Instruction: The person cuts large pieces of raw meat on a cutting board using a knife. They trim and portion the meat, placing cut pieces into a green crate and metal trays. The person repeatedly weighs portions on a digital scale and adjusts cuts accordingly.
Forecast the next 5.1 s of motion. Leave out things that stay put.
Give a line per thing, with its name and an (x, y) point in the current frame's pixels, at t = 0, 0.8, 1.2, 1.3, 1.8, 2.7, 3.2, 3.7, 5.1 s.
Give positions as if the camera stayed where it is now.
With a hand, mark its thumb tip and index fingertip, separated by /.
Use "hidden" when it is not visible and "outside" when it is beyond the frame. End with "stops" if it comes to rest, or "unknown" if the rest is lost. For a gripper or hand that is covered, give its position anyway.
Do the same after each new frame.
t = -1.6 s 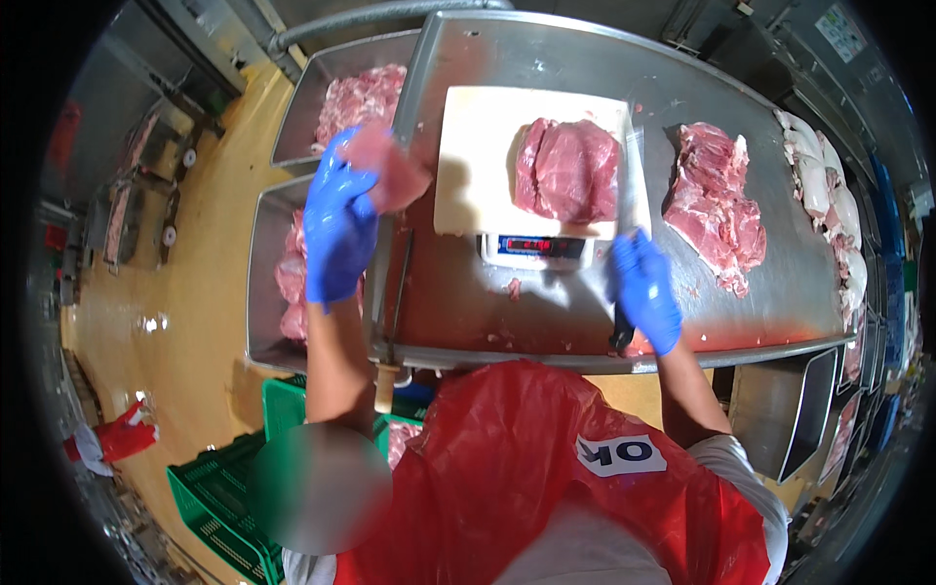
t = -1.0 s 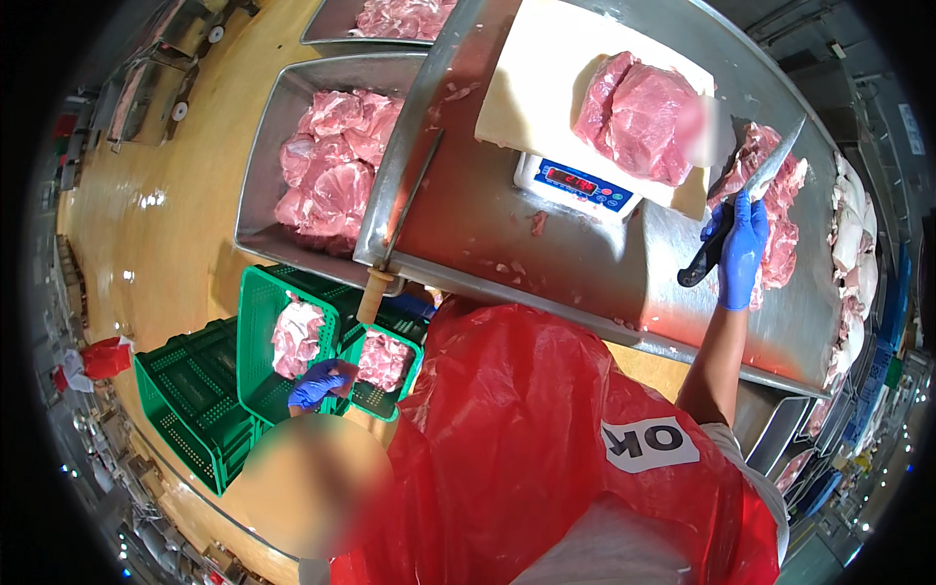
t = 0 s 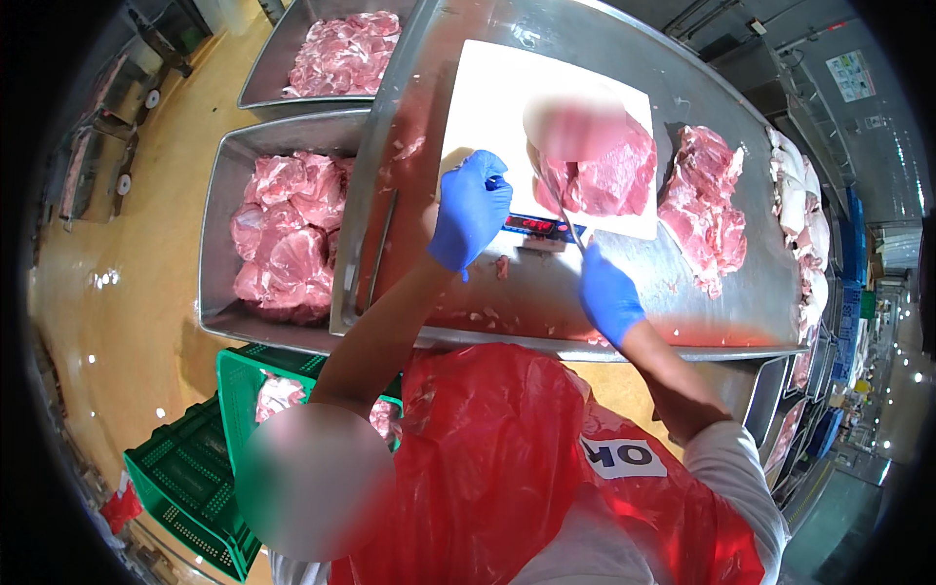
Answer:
black-handled butcher knife: (567, 222) (585, 219) (620, 253) (626, 237) (592, 197) (639, 256) (650, 248) (704, 208) (679, 183)
small meat scrap: (502, 268) (502, 268) (502, 268) (502, 268) (501, 266) (501, 263) (485, 290) hidden hidden
left hand: (501, 181)/(504, 171) (520, 202)/(522, 196) (448, 265)/(454, 243) (491, 268)/(494, 251) (563, 223)/(563, 209) (494, 270)/(494, 266) (489, 290)/(487, 285) (377, 413)/(365, 387) (490, 151)/(490, 127)
right hand: (591, 268)/(596, 260) (608, 255)/(609, 244) (634, 289)/(641, 287) (628, 268)/(631, 269) (613, 237)/(617, 228) (642, 285)/(646, 285) (643, 276)/(640, 279) (692, 218)/(682, 223) (669, 194)/(659, 194)

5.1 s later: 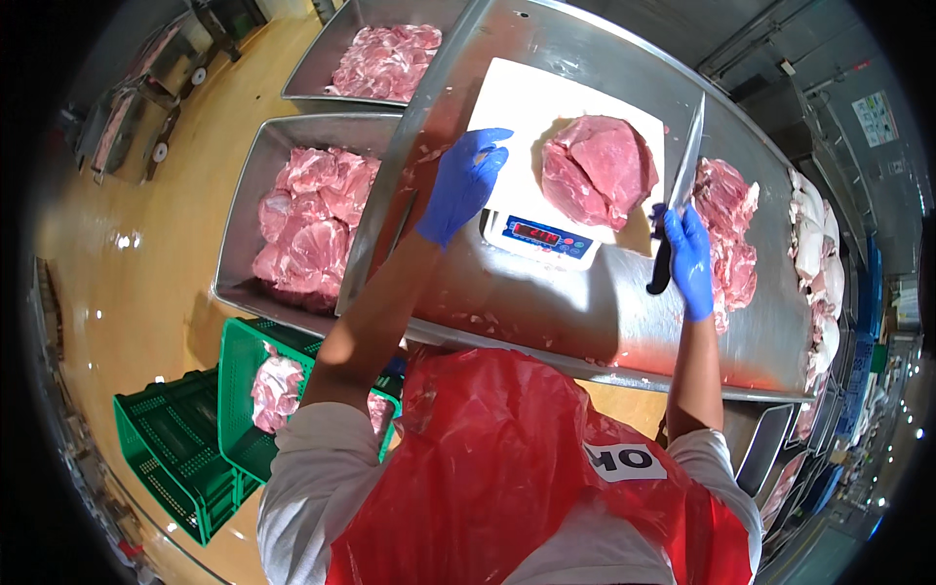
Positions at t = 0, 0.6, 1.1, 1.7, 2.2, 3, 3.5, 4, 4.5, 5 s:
black-handled butcher knife: (680, 195) (648, 205) (642, 228) (632, 190) (607, 192) (670, 227) (694, 215) (683, 208) (642, 170) (633, 175)
rounded lean chunk of raw meat: (598, 171) (595, 163) (582, 171) (586, 157) (583, 153) (589, 162) (589, 162) (589, 162) (586, 161) (577, 159)
trimmed piece of raw meat: hidden hidden hidden hidden hidden (413, 152) (332, 375) hidden hidden hidden
left hand: (500, 153)/(501, 131) (605, 132)/(617, 103) (633, 159)/(636, 149) (627, 135)/(617, 118) (639, 136)/(625, 118) (419, 155)/(433, 102) (324, 358)/(333, 364) (356, 375)/(358, 367) (604, 114)/(610, 107) (608, 108)/(595, 96)
right hand: (670, 205)/(661, 206) (641, 212)/(635, 216) (638, 228)/(629, 231) (632, 182)/(618, 188) (618, 164)/(606, 173) (675, 219)/(658, 229) (699, 199)/(689, 204) (685, 196)/(674, 200) (644, 155)/(631, 160) (626, 167)/(615, 175)

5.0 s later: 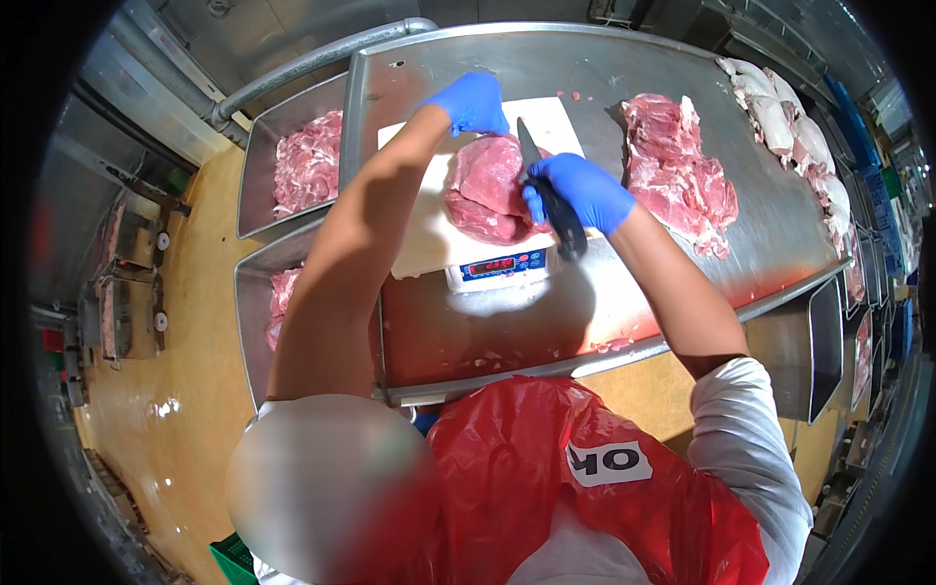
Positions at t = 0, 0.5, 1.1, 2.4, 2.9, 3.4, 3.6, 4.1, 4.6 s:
black-handled butcher knife: (541, 183) (540, 177) (567, 180) (551, 205) (543, 256) (602, 329) (652, 220) (659, 191) (644, 182)
rounded lean chunk of raw meat: (494, 189) (506, 179) (522, 182) (525, 188) stops
trimmed piece of raw meat: hidden hidden hidden hidden hidden (395, 136) (319, 290) (398, 476) hidden
left hand: (496, 127)/(479, 122) (504, 212)/(497, 190) (506, 167)/(503, 148) (495, 163)/(489, 159) (495, 153)/(488, 159) (382, 135)/(394, 129) (298, 291)/(316, 263) (401, 478)/(402, 471) (417, 429)/(408, 411)
right hand: (531, 178)/(523, 192) (529, 166)/(526, 183) (558, 172)/(555, 188) (545, 209)/(539, 220) (531, 259)/(537, 277) (601, 341)/(613, 340) (655, 234)/(652, 245) (657, 183)/(652, 194) (639, 174)/(634, 182)

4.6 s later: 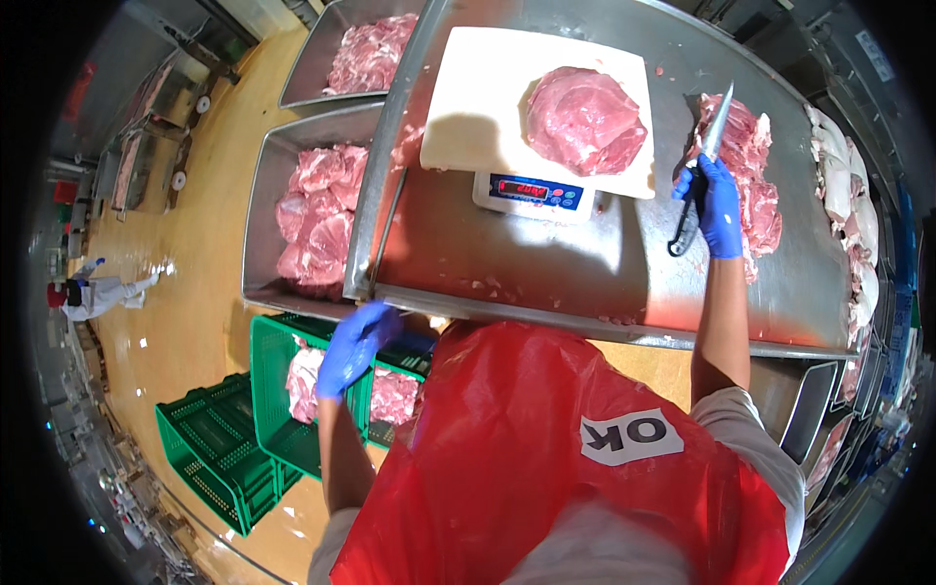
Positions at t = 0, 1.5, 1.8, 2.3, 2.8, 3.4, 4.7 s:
black-handled butcher knife: (703, 164) (620, 138) (558, 198) (369, 155) (610, 235) (750, 366) (769, 355)
rounded lean chunk of raw meat: (585, 121) (552, 123) (457, 172) (268, 207) hidden hidden hidden
left hand: (391, 331)/(389, 309) (534, 103)/(551, 78) (455, 189)/(451, 147) (238, 215)/(236, 194) (404, 264)/(417, 256) (735, 239)/(746, 204) (725, 239)/(733, 206)
right hand: (702, 155)/(694, 160) (627, 129)/(612, 118) (558, 154)/(528, 147) (366, 155)/(363, 156) (603, 258)/(599, 268) (743, 368)/(736, 368) (763, 354)/(756, 355)

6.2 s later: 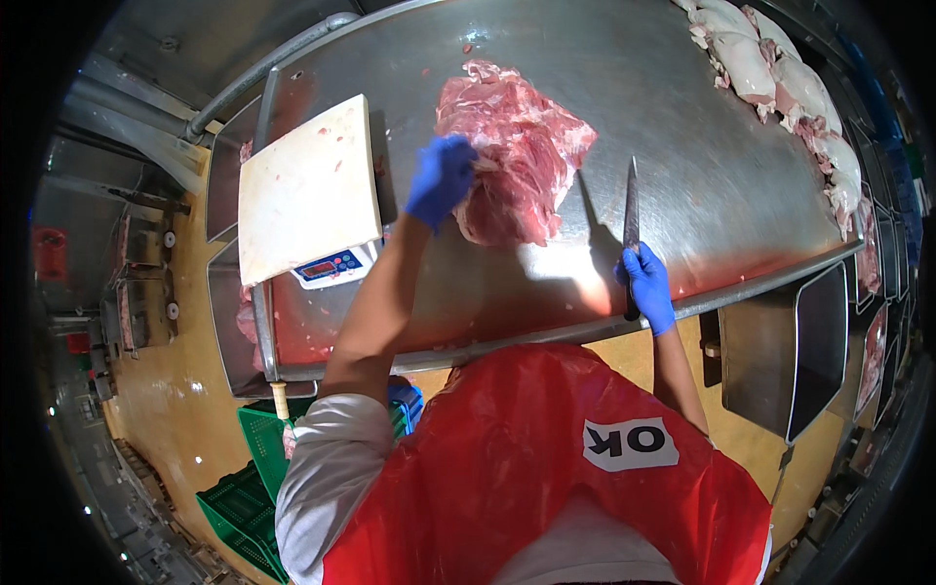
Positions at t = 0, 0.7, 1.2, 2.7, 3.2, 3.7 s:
black-handled butcher knife: (632, 234) (530, 203) (553, 240) (562, 252) (564, 207) (509, 236)
large fatty slab of raw meat: (513, 152) (507, 153) (498, 156) (484, 167) stops
left hand: (469, 173)/(476, 146) (492, 229)/(484, 193) (468, 245)/(460, 214) (453, 259)/(451, 247) (475, 260)/(468, 239) (468, 254)/(449, 232)
right hand: (625, 251)/(623, 261) (558, 225)/(556, 219) (578, 260)/(584, 258) (593, 269)/(592, 264) (588, 219)/(591, 216) (529, 257)/(536, 253)

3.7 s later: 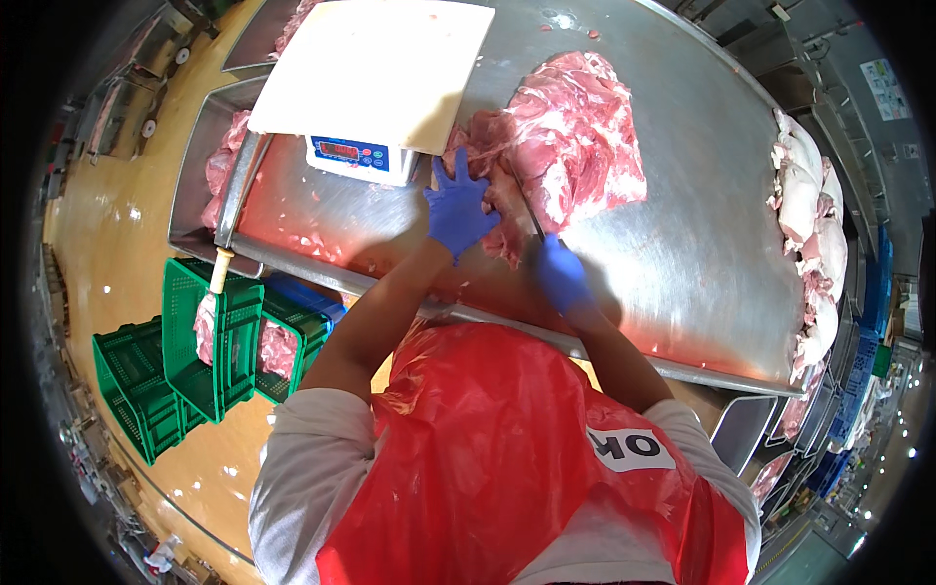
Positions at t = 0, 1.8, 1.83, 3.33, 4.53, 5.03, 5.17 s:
black-handled butcher knife: (534, 219) (520, 236) (524, 239) hidden (551, 225) (521, 240) (548, 188)
large fatty slab of raw meat: (559, 148) (531, 180) (533, 179) (480, 231) (534, 231) (500, 233) (490, 239)
left hand: (493, 216)/(485, 185) (481, 191)/(472, 190) (480, 190)/(472, 189) (400, 260)/(392, 247) (403, 226)/(395, 207) (251, 243)/(250, 254) (227, 257)/(213, 243)
right hand: (542, 249)/(549, 248) (516, 230)/(516, 234) (522, 238)/(526, 244) (515, 290)/(531, 291) (573, 235)/(588, 239) (536, 243)/(535, 239) (484, 255)/(482, 250)

